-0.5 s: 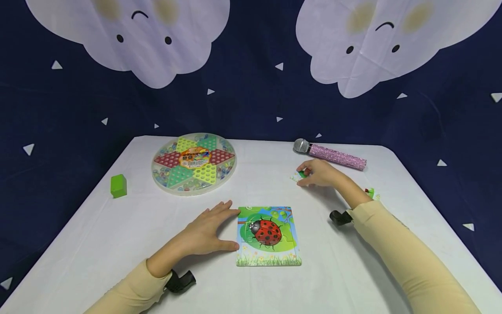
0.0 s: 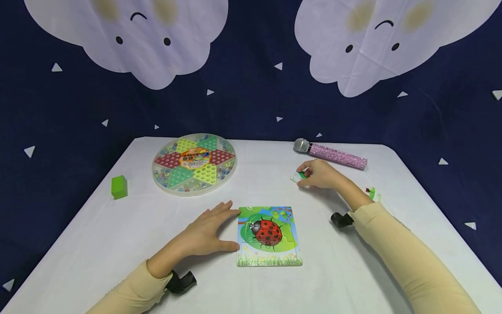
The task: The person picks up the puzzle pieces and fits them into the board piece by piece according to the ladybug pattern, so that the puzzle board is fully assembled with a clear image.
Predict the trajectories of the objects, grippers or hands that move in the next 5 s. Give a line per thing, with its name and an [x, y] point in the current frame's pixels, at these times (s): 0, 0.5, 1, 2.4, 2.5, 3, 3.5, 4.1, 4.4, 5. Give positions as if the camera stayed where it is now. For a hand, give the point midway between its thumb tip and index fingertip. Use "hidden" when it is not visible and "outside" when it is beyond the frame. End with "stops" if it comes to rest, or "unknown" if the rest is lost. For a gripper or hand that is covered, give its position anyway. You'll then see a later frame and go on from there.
white and dark green corner puzzle piece: [298, 177] [299, 179] [295, 183] [268, 223] [267, 228] [257, 241] [252, 248] stops
right hand: [299, 179] [299, 180] [296, 184] [270, 225] [268, 229] [259, 243] [253, 251] stops

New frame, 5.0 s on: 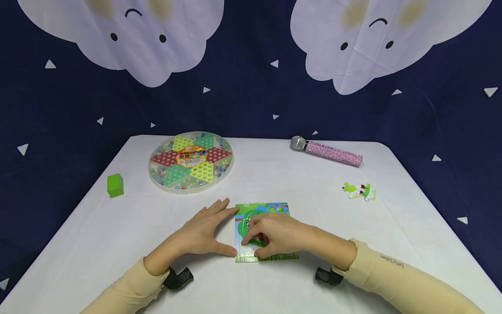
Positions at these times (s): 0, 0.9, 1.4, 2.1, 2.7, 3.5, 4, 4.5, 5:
right hand: [250, 251] [262, 231] [293, 206] [347, 185] [366, 194] [367, 195] [372, 199] stops

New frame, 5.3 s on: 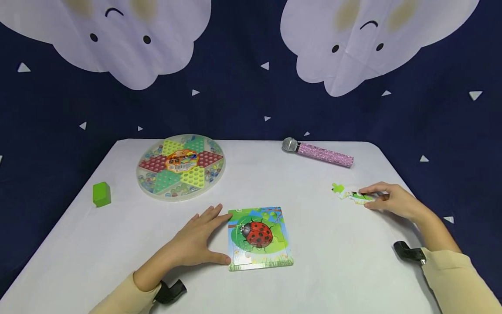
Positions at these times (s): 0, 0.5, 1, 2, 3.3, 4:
puzzle piece with ladybug legs: [360, 198] [361, 198] [360, 198] [349, 197] [290, 224] [266, 249]
right hand: [365, 198] [364, 200] [362, 201] [349, 199] [291, 227] [267, 252]

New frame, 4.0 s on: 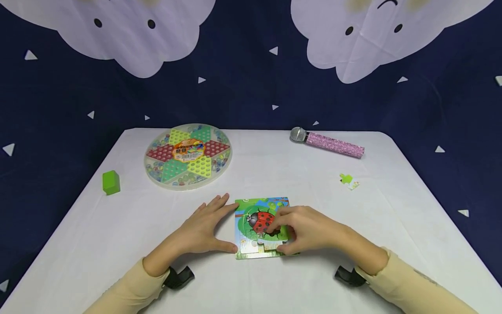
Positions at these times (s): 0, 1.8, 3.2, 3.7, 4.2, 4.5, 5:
right hand: [274, 243] [267, 245] [325, 177] [346, 175] [352, 182] [349, 182] [346, 186]

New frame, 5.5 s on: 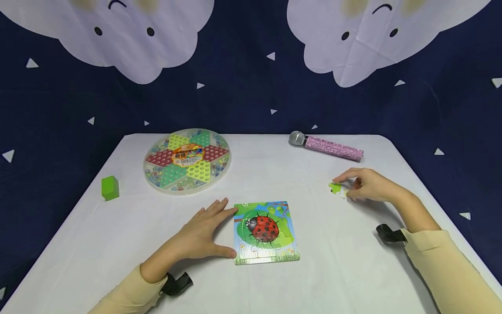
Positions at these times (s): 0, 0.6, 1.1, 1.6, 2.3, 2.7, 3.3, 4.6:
lime green and white corner puzzle piece: [338, 189] [336, 189] [335, 191] [330, 194] [328, 195] [327, 196] [318, 199] [288, 235]
right hand: [341, 190] [339, 191] [336, 193] [332, 196] [327, 196] [327, 197] [321, 200] [292, 236]

